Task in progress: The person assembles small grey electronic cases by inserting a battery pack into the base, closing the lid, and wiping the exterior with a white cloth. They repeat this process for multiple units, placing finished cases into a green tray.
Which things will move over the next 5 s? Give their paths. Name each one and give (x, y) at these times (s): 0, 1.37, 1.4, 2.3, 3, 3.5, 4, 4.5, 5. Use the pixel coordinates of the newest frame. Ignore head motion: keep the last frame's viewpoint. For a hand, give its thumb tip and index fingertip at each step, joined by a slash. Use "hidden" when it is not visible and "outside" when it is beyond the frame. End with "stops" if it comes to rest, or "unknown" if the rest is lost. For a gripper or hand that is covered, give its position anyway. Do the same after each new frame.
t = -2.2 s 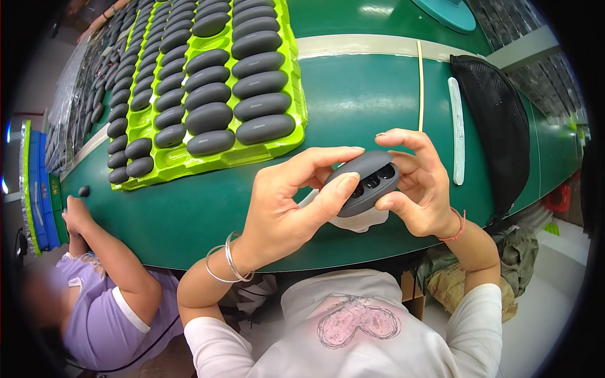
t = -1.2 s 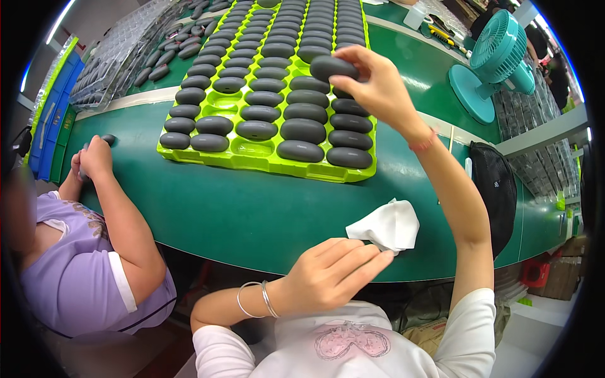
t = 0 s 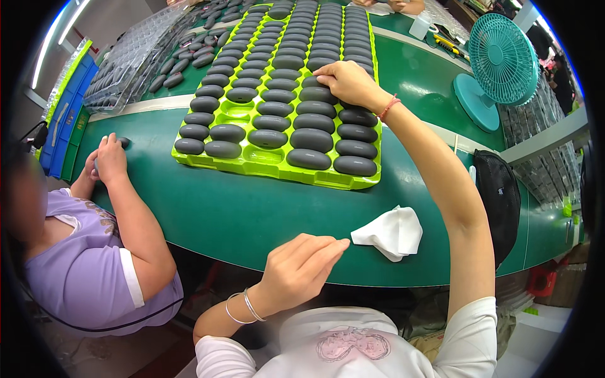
grey case bottom shell: hidden (407, 179) (410, 182) (417, 190) (427, 189) (422, 183) stops
grey lidded case insert with battery: hidden hidden hidden hidden (398, 192) (406, 222) (409, 222) (404, 227) (405, 222)
left hand: (332, 251)/(342, 243) (372, 152)/(381, 130) (368, 146)/(377, 127) (167, 81)/(160, 76) (401, 213)/(395, 177) (398, 238)/(404, 208) (399, 217)/(396, 197) (397, 209)/(400, 201) (396, 208)/(399, 199)
right hand: (321, 79)/(318, 73) (423, 176)/(401, 163) (424, 182)/(404, 166) (412, 212)/(413, 164) (416, 195)/(421, 170) (405, 239)/(410, 207) (414, 237)/(416, 218) (406, 244)/(414, 223) (408, 239)/(413, 218)

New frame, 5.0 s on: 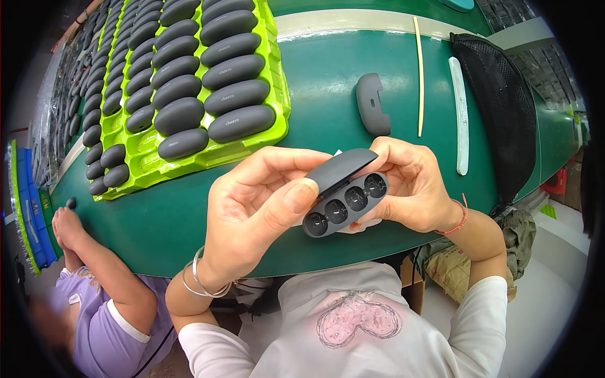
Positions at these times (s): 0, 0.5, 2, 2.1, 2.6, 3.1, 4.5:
grey lidded case insert with battery: (342, 194) (341, 190) (339, 218) (335, 220) (341, 218) (338, 195) (335, 183)
left hand: (304, 190)/(322, 154) (320, 198)/(319, 149) (317, 191)/(353, 169) (318, 188)/(354, 176) (319, 180)/(355, 182) (320, 189)/(339, 142) (339, 214)/(326, 130)
right hand: (362, 213)/(360, 178) (361, 206)/(362, 175) (352, 246)/(356, 207) (353, 243)/(356, 206) (357, 231)/(361, 195) (357, 238)/(355, 182) (363, 201)/(365, 201)

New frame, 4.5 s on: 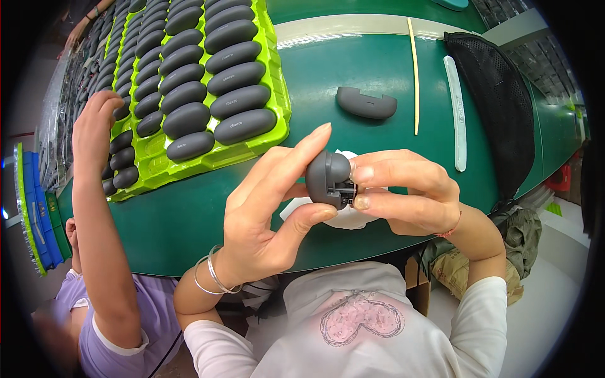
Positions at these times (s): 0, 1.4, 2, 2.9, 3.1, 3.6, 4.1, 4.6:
grey case bottom shell: (366, 104) (363, 101) (356, 130) (348, 157) (346, 161) (342, 161) stops
grey lidded case insert with battery: (332, 180) (308, 154) (306, 153) (312, 162) stops
left hand: (337, 209)/(322, 130) (310, 178)/(291, 124) (304, 170)/(298, 126) (313, 180)/(301, 133) (321, 186)/(306, 139) (325, 190)/(311, 147) stops
right hand: (361, 197)/(360, 196) (370, 117)/(366, 78) (366, 155)/(362, 120) (363, 161)/(341, 111) (359, 171)/(340, 118) (351, 178)/(338, 124) (348, 181)/(336, 129) (347, 176)/(338, 130)

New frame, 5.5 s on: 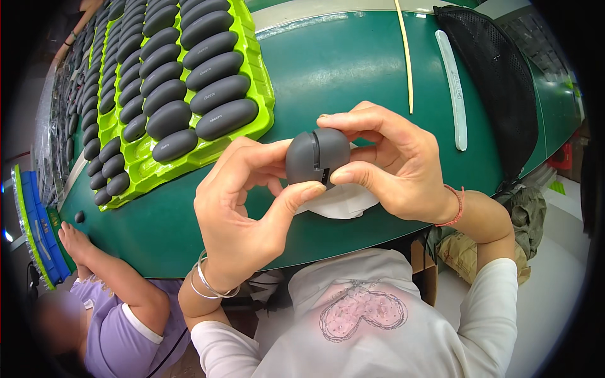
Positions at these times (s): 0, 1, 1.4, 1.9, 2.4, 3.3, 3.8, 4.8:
grey case bottom shell: (333, 155) (334, 155) (336, 155) (330, 154) (331, 152) (339, 145) (357, 184) (341, 183)
grey lidded case insert with battery: (303, 161) (303, 161) (306, 162) (302, 157) (302, 156) (317, 136) (337, 172) (327, 166)
left hand: (315, 185)/(296, 148) (318, 184)/(296, 145) (314, 189)/(293, 149) (312, 177)/(297, 143) (313, 178)/(296, 144) (339, 195)/(301, 118) (332, 198)/(322, 153) (326, 194)/(304, 151)
right hand: (338, 169)/(325, 124) (338, 170)/(325, 121) (339, 170)/(329, 127) (334, 173)/(324, 119) (336, 171)/(325, 118) (350, 147)/(337, 86) (365, 168)/(337, 119) (377, 137)/(338, 122)

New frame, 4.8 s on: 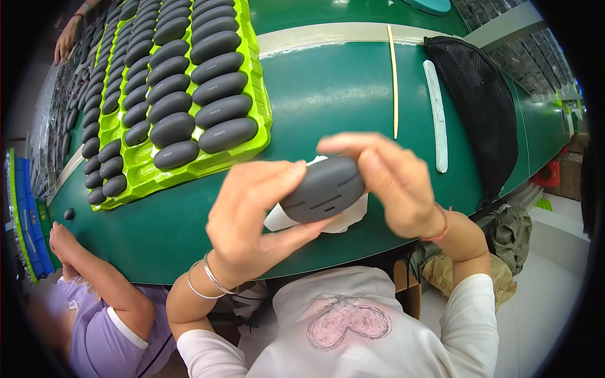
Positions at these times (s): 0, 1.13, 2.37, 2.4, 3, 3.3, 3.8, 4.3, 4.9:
grey case bottom shell: (330, 198) (334, 187) (333, 193) (334, 194) (356, 204) (353, 202) (349, 201) (343, 203) (353, 196)
grey lidded case insert with battery: (319, 183) (310, 180) (295, 175) (297, 175) (308, 204) (311, 201) (309, 192) (298, 179) (309, 191)
left hand: (316, 210)/(300, 169) (319, 208)/(297, 160) (284, 199)/(265, 152) (288, 202)/(270, 155) (309, 231)/(289, 178) (312, 223)/(290, 180) (309, 221)/(292, 175) (295, 211)/(277, 164) (308, 221)/(289, 175)
right hand: (363, 159)/(330, 145) (332, 201)/(321, 143) (334, 208)/(327, 149) (334, 209)/(329, 149) (338, 222)/(345, 189) (331, 225)/(344, 191) (337, 219)/(335, 189) (343, 213)/(335, 179) (334, 211)/(345, 177)

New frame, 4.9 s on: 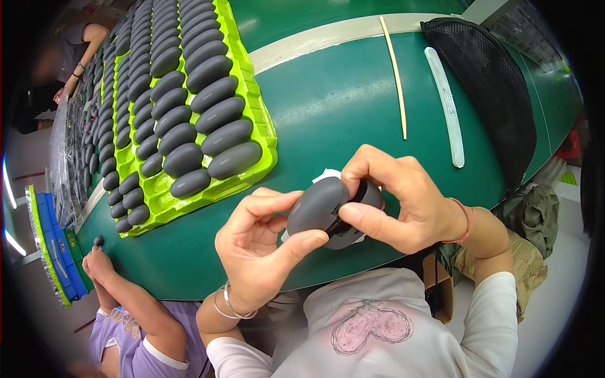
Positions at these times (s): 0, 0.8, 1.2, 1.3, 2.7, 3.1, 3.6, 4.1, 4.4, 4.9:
grey case bottom shell: (361, 210) (344, 190) (341, 187) (341, 187) (339, 187) (339, 189) (339, 192) (334, 203) (332, 211) (340, 245)
grey lidded case insert with battery: (318, 208) (315, 196) (312, 193) (310, 194) (313, 187) (313, 189) (315, 186) (319, 188) (322, 189) (330, 227)
left hand: (319, 238)/(296, 195) (320, 223)/(294, 183) (315, 217)/(293, 180) (314, 220)/(294, 182) (312, 210)/(301, 175) (311, 207)/(305, 178) (295, 194)/(305, 174) (327, 211)/(305, 170) (332, 223)/(302, 175) (340, 244)/(318, 214)
right hand: (343, 226)/(351, 191) (338, 219)/(326, 168) (340, 210)/(323, 168) (337, 212)/(324, 170) (340, 202)/(321, 159) (337, 203)/(318, 156) (339, 208)/(314, 144) (337, 217)/(318, 156) (344, 230)/(327, 164) (351, 272)/(328, 206)

